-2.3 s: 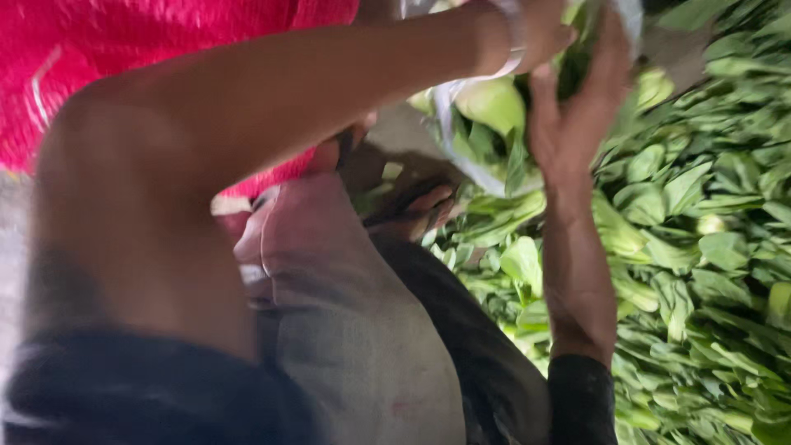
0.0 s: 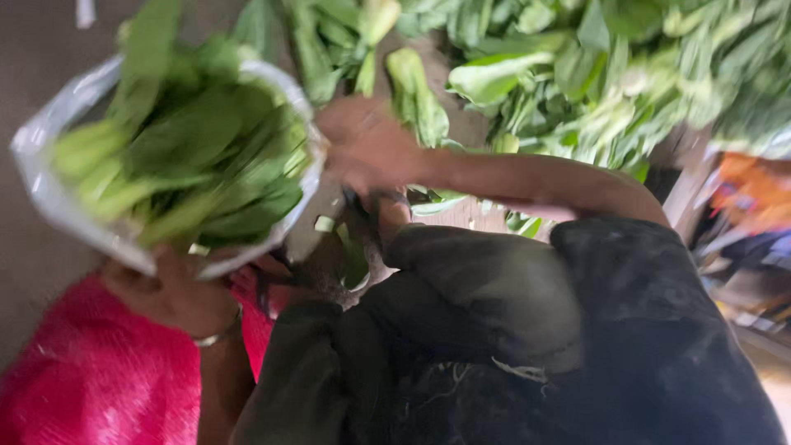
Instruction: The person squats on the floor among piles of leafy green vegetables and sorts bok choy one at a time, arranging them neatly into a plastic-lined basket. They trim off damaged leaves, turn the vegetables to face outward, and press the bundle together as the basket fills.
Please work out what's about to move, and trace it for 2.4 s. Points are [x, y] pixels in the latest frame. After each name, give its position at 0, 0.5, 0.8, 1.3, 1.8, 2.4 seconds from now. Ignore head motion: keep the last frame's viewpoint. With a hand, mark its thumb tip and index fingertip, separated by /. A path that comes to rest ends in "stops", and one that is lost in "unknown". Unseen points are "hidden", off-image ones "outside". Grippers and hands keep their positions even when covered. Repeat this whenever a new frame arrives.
clear plastic bag of bok choy: [173, 155] [166, 144] [225, 149] [213, 150] [190, 163] [170, 139]
bok choy head: hidden hidden hidden [223, 170] [199, 146] [196, 106]
left hand: [160, 251]/[138, 253] [210, 248]/[159, 237] [210, 235]/[197, 236] [204, 249]/[218, 250] [251, 227]/[228, 229] [298, 190]/[296, 188]

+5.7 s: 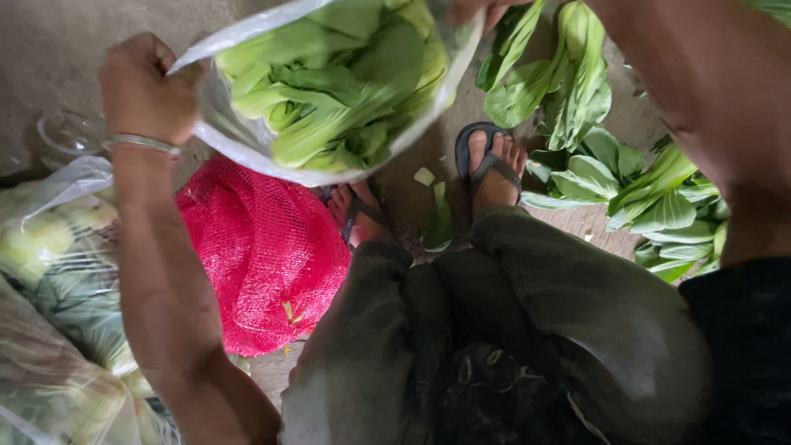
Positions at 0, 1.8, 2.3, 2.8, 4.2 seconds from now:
clear plastic bag of bok choy: [331, 87] [310, 67] [293, 63] stops
bunch of bok choy: hidden hidden [448, 118] [389, 85] outside
left hand: [200, 64]/[180, 73] [238, 144]/[198, 88] [473, 134]/[461, 58] [415, 80]/[404, 55] outside

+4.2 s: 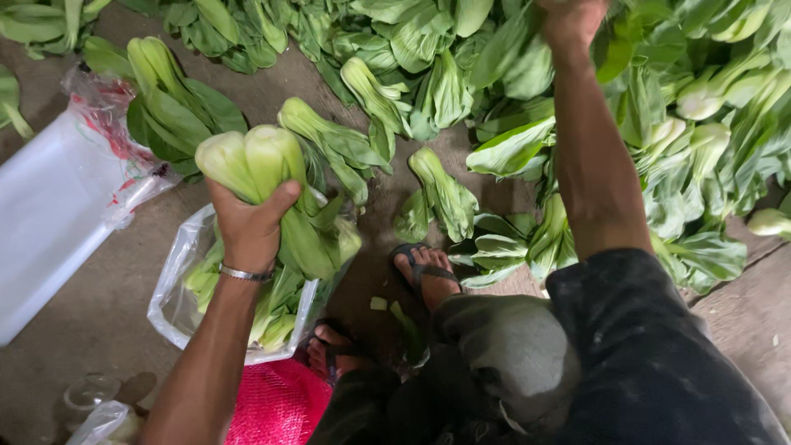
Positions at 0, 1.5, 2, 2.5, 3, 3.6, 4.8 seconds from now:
bunch of bok choy: [274, 188] [274, 209] [273, 215] [270, 214] [349, 219] [323, 218] [186, 326]
left hand: [294, 185]/[240, 148] [296, 206]/[243, 176] [293, 210]/[245, 182] [293, 210]/[248, 182] [301, 208]/[331, 192] [316, 236]/[269, 174] unknown

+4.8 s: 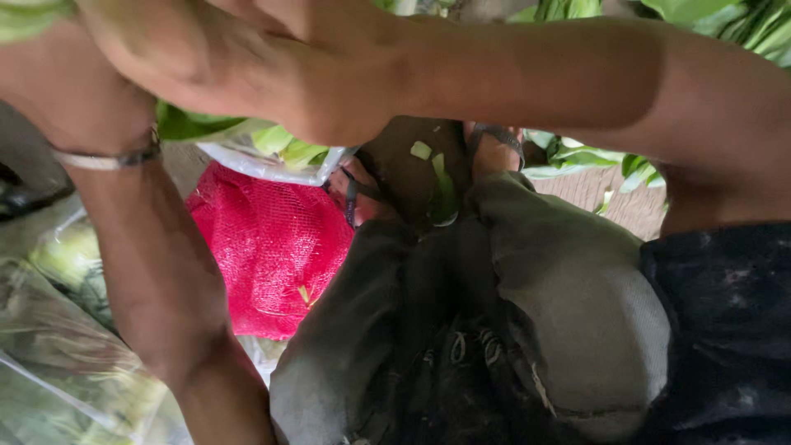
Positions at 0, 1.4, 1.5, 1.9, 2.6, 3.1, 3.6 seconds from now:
clear plastic bag of bok choy: [272, 146] [273, 44] [274, 45] [248, 88] [349, 11] [315, 43] [310, 49]
bunch of bok choy: [173, 105] [338, 48] [345, 43] [346, 54] [338, 37] [334, 56] [320, 75]
right hand: [168, 97]/[126, 65] [389, 35]/[389, 34] [383, 22]/[386, 37] [461, 152]/[471, 127] [347, 66]/[336, 29] [377, 142]/[391, 133] [367, 170]/[371, 163]

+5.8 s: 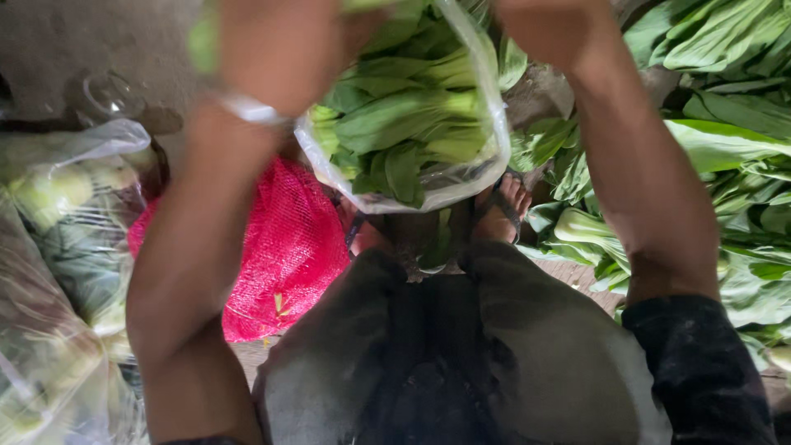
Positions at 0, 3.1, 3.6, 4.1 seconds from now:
clear plastic bag of bok choy: [402, 111] [416, 103] [416, 99] [416, 96]
bok choy head: [290, 25] [429, 52] hidden hidden
left hand: [372, 22]/[346, 14] [458, 36]/[444, 4] unknown
right hand: [424, 36]/outside [509, 20]/[519, 17] unknown

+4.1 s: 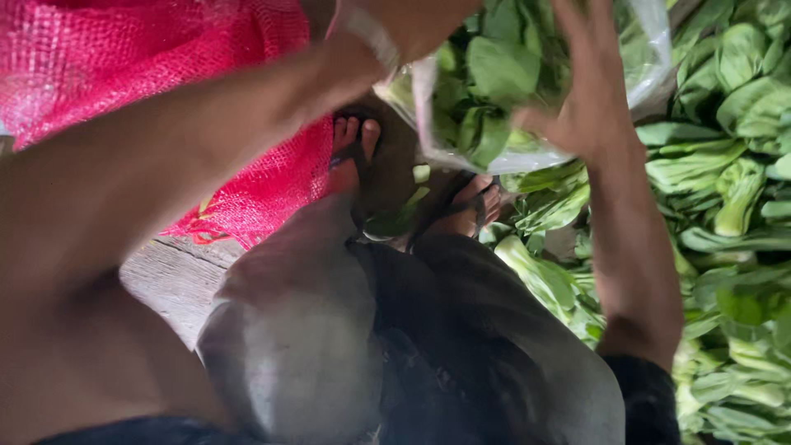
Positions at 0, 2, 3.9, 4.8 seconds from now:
clear plastic bag of bok choy: [519, 80] [555, 71] [655, 80] [655, 80]
pair of bok choy heads: hidden hidden [708, 18] [653, 65]
left hand: [456, 46]/[434, 12] outside [738, 35]/outside [656, 82]/[685, 33]

